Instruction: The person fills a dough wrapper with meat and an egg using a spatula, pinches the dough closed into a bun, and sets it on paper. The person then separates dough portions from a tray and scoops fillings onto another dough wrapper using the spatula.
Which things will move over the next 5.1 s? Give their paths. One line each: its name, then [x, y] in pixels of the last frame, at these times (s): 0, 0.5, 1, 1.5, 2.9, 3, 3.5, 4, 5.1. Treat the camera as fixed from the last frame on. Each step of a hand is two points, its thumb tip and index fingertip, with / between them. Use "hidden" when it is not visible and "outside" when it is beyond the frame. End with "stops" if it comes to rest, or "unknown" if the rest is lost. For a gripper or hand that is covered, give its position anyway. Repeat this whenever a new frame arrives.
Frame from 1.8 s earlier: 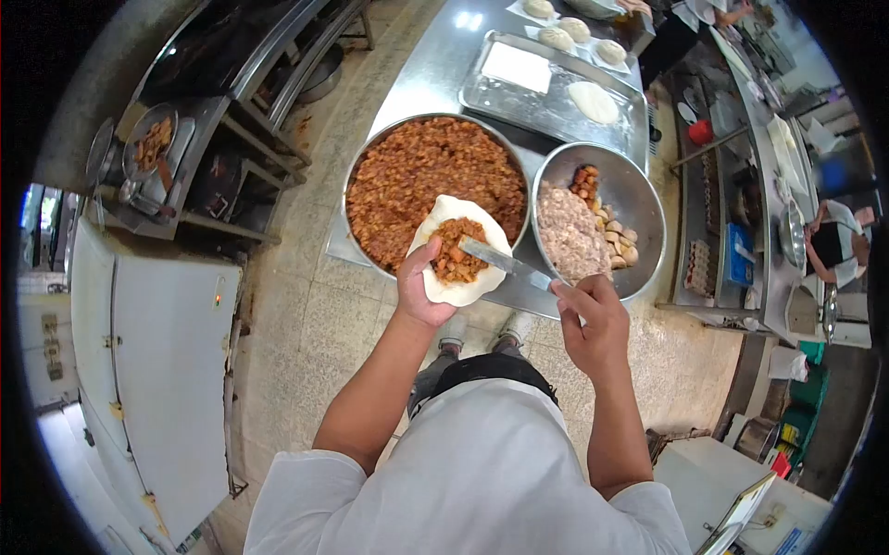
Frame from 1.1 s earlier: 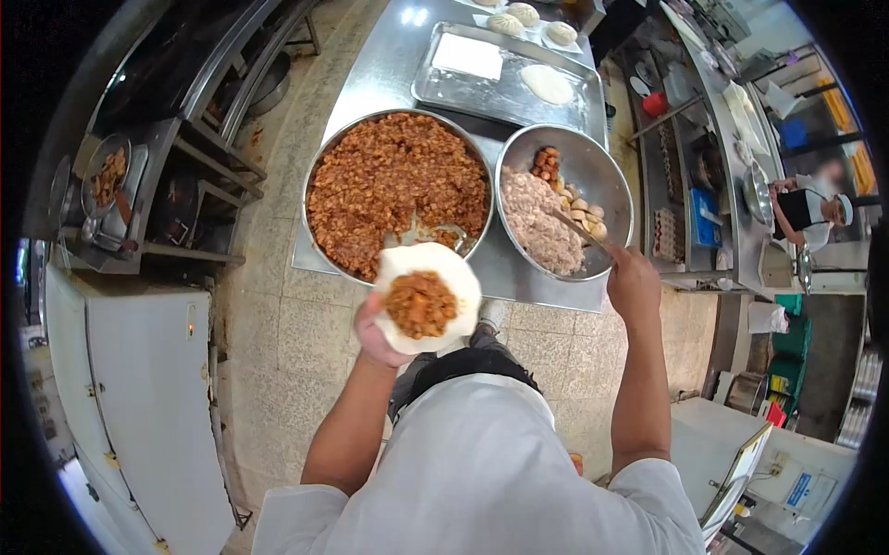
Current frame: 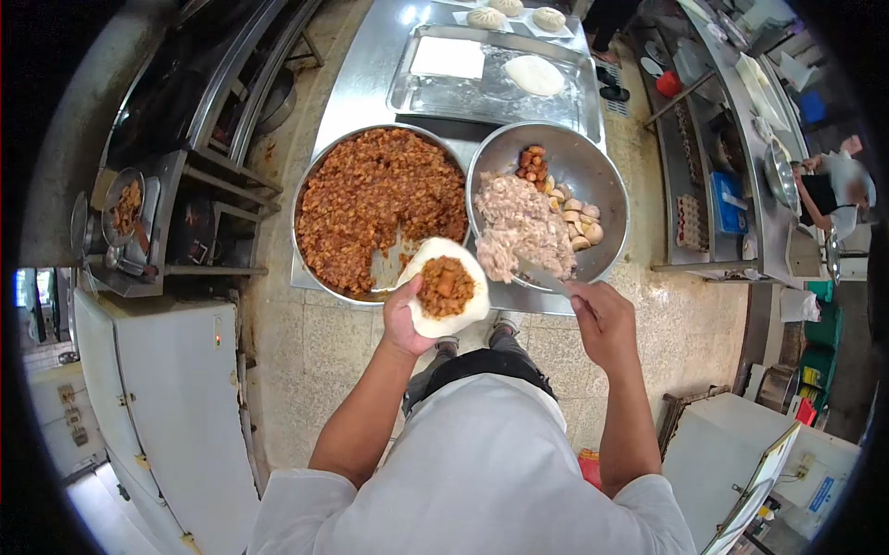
filled dough wrapper (bun): [444, 287] [475, 277] [453, 278] [445, 278] [441, 303] [442, 306] [460, 292] [454, 275] [412, 268]
metal spatula: [545, 279] [536, 302] [531, 296] [496, 309] [572, 284] [568, 288] [529, 297] [535, 313] [564, 288]
left hand: [417, 275]/[447, 255] [445, 269]/[477, 241] [436, 294]/[459, 242] [434, 289]/[450, 242] [411, 305]/[443, 275] [416, 307]/[444, 277] [437, 308]/[462, 262] [410, 270]/[462, 248] [363, 266]/[408, 233]
right hand: [578, 301]/[570, 286] [575, 349]/[574, 328] [568, 351]/[564, 332] [557, 343]/[543, 324] [608, 304]/[599, 293] [604, 309]/[595, 298] [576, 342]/[572, 326] [584, 358]/[581, 341] [601, 306]/[592, 298]

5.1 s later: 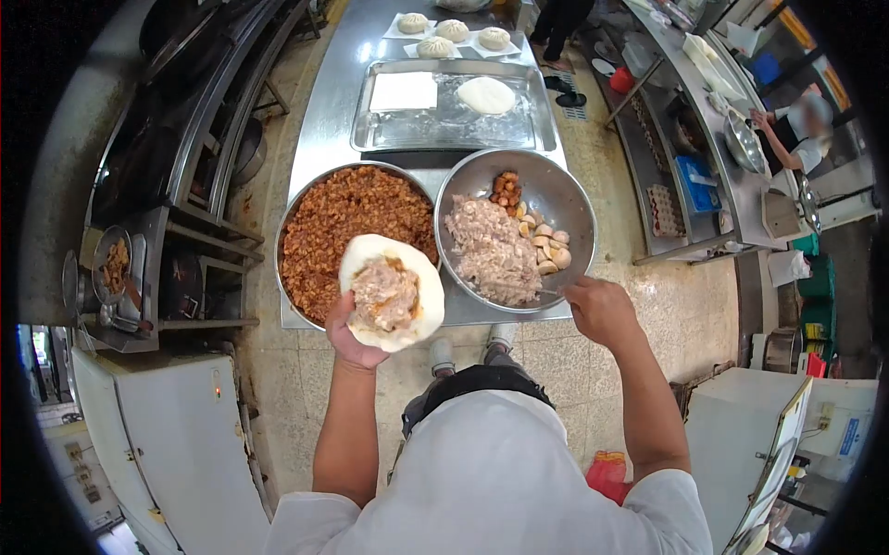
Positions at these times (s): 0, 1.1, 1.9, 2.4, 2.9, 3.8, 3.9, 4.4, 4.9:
filled dough wrapper (bun): [390, 293] [438, 316] [416, 316] [429, 306] [463, 281] [409, 290] [408, 295] [459, 303] [586, 374]
metal spatula: [539, 291] [489, 324] [574, 253] [557, 249] [526, 302] [535, 285] [547, 287] [538, 299] [572, 312]
boiled egg piece: hidden hidden hidden [546, 245] [474, 269] [399, 285] [401, 286] [450, 313] [583, 384]
left hand: [344, 296]/[382, 261] [408, 316]/[442, 292] [371, 320]/[404, 284] [388, 307]/[424, 273] [428, 274]/[467, 250] [361, 276]/[403, 255] [366, 277]/[408, 262] [409, 271]/[465, 263] [586, 372]/[591, 349]
right hand: [578, 302]/[568, 296] [536, 349]/[530, 339] [612, 274]/[609, 269] [581, 259]/[579, 255] [566, 323]/[557, 308] [588, 335]/[581, 314] [592, 324]/[585, 311] [553, 315]/[554, 311] [644, 372]/[601, 345]

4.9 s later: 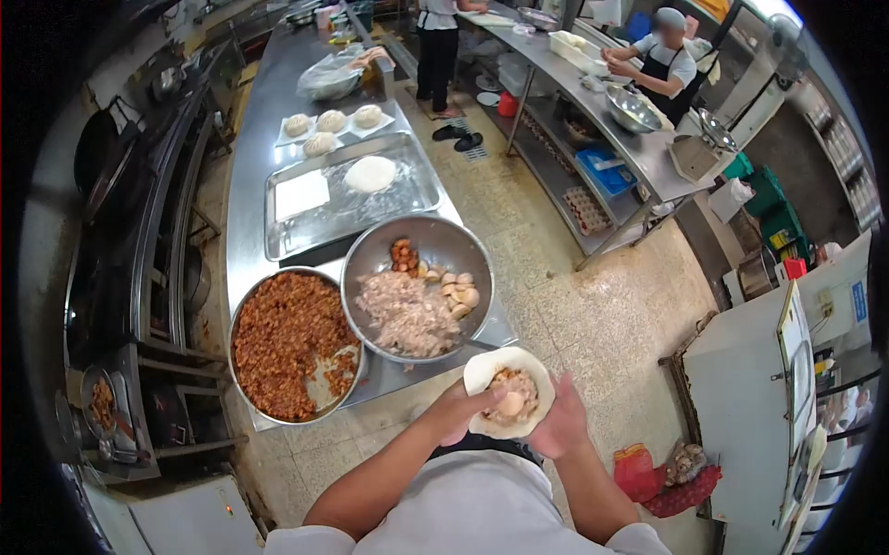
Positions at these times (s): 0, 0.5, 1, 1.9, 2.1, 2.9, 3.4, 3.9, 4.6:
filled dough wrapper (bun): [508, 393] [581, 361] [596, 342] [569, 345] [568, 347] [567, 364] [577, 362] [577, 360] [583, 357]
boiled egg piece: [510, 402] [580, 365] [593, 348] [570, 350] [580, 355] [574, 379] [585, 374] [590, 373] [593, 368]
left hand: [503, 391]/[508, 368] [582, 352]/[578, 346] [599, 355]/[583, 327] [571, 325]/[560, 325] [504, 315]/[561, 303] [500, 348]/[557, 319] [499, 344]/[575, 318] [509, 333]/[580, 319] [511, 328]/[585, 317]
right hand: [567, 370]/[515, 362] [616, 338]/[584, 336] [636, 317]/[603, 316] [609, 312]/[574, 314] [615, 339]/[591, 333] [601, 367]/[602, 367] [609, 355]/[612, 356] [609, 350]/[609, 348] [609, 339]/[608, 341]

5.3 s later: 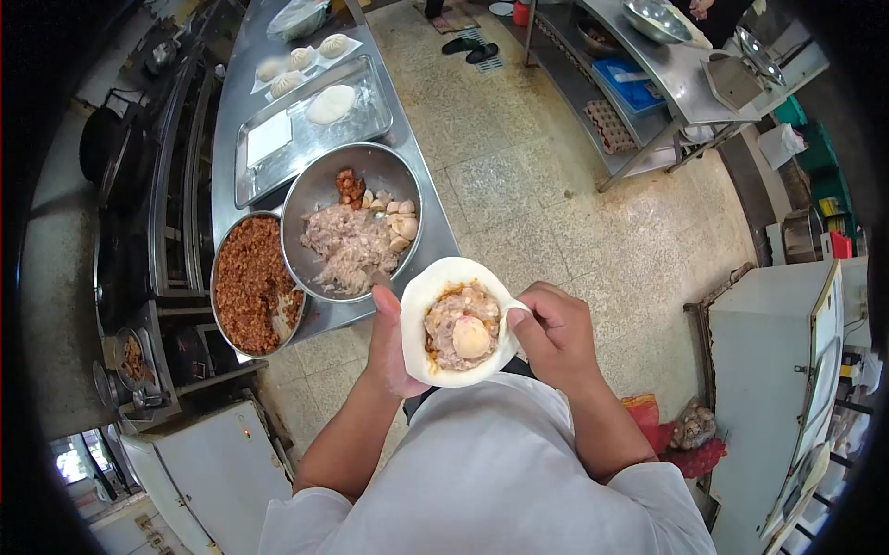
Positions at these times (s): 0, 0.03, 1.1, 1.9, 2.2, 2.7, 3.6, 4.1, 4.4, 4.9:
filled dough wrapper (bun): [460, 322] [461, 323] [452, 336] [453, 338] [456, 329] [455, 318] [444, 333] [444, 337] [442, 336] [378, 363]
boiled egg piece: [471, 337] [472, 337] [464, 341] [467, 340] [465, 328] [464, 317] [459, 316] hidden hidden hidden
left hand: [359, 286]/[467, 278] [361, 286]/[469, 279] [369, 307]/[459, 290] [388, 306]/[464, 302] [368, 317]/[460, 285] [382, 326]/[452, 280] [362, 322]/[449, 283] [365, 310]/[459, 287] [356, 303]/[456, 284] [293, 344]/[392, 315]
right hand: [509, 316]/[509, 309] [507, 314]/[507, 308] [497, 326]/[499, 320] [493, 326]/[500, 324] [495, 323]/[499, 320] [492, 314]/[494, 313] [479, 317]/[482, 309] [481, 316]/[482, 311] [480, 321]/[483, 317] [415, 345]/[415, 341]

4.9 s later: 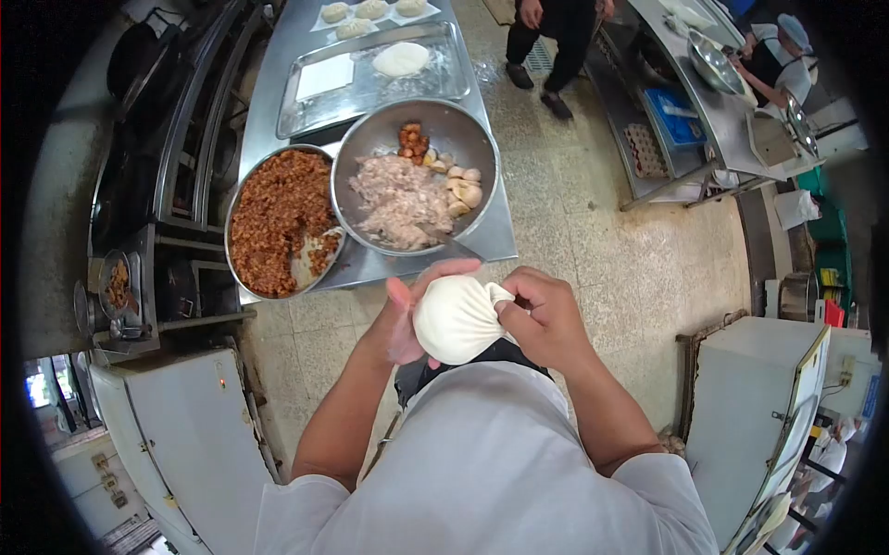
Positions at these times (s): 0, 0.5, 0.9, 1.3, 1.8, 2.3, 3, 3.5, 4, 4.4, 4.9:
filled dough wrapper (bun): [458, 319] [325, 332] [290, 349] [264, 344] [253, 318] [260, 291] [290, 307] [315, 305] [336, 283] [403, 276] [293, 280]
left hand: [374, 279]/[476, 271] [259, 295]/[350, 292] [230, 319]/[311, 300] [215, 329]/[282, 302] [213, 309]/[267, 275] [224, 283]/[271, 249] [254, 274]/[311, 256] [285, 260]/[348, 257] [299, 232]/[375, 231] [360, 213]/[445, 229] [245, 254]/[298, 224]
right hand: [498, 306]/[499, 302] [361, 341]/[358, 318] [325, 351]/[320, 340] [279, 341]/[283, 334] [270, 320]/[262, 303] [271, 289]/[261, 277] [304, 319]/[291, 302] [327, 327]/[319, 313] [352, 308]/[344, 294] [427, 309]/[429, 284] [304, 254]/[299, 227]

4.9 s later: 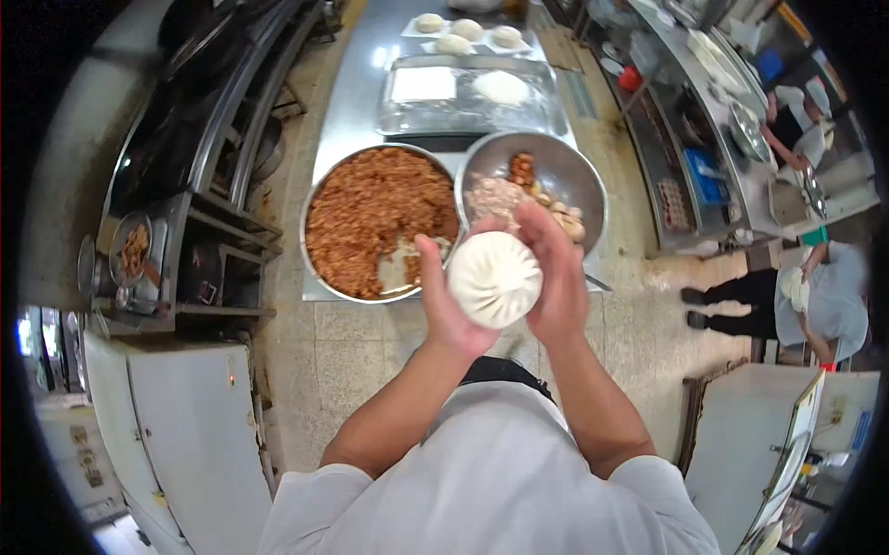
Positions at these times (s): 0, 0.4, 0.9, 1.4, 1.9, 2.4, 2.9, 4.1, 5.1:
filled dough wrapper (bun): [493, 279] [242, 246] [224, 297] [180, 270] [146, 269] [150, 262] [210, 190] [307, 81] [362, 27]
white paper square: [424, 85] [424, 85] [424, 85] [424, 85] [424, 85] [424, 85] [424, 85] [421, 90] [372, 36]
left hand: [417, 241]/[490, 224] [196, 269]/[234, 224] [195, 301]/[226, 273] [139, 276]/[173, 257] [139, 278]/[156, 257] [145, 268]/[163, 244] [198, 190]/[223, 174] [437, 86]/[458, 86] [364, 30]/[383, 36]
right hand: [553, 255]/[509, 227] [295, 213]/[268, 206] [218, 323]/[208, 269] [170, 275]/[189, 244] [136, 262]/[147, 247] [140, 252]/[152, 239] [213, 181]/[222, 169] [301, 80]/[333, 87] [352, 31]/[372, 20]

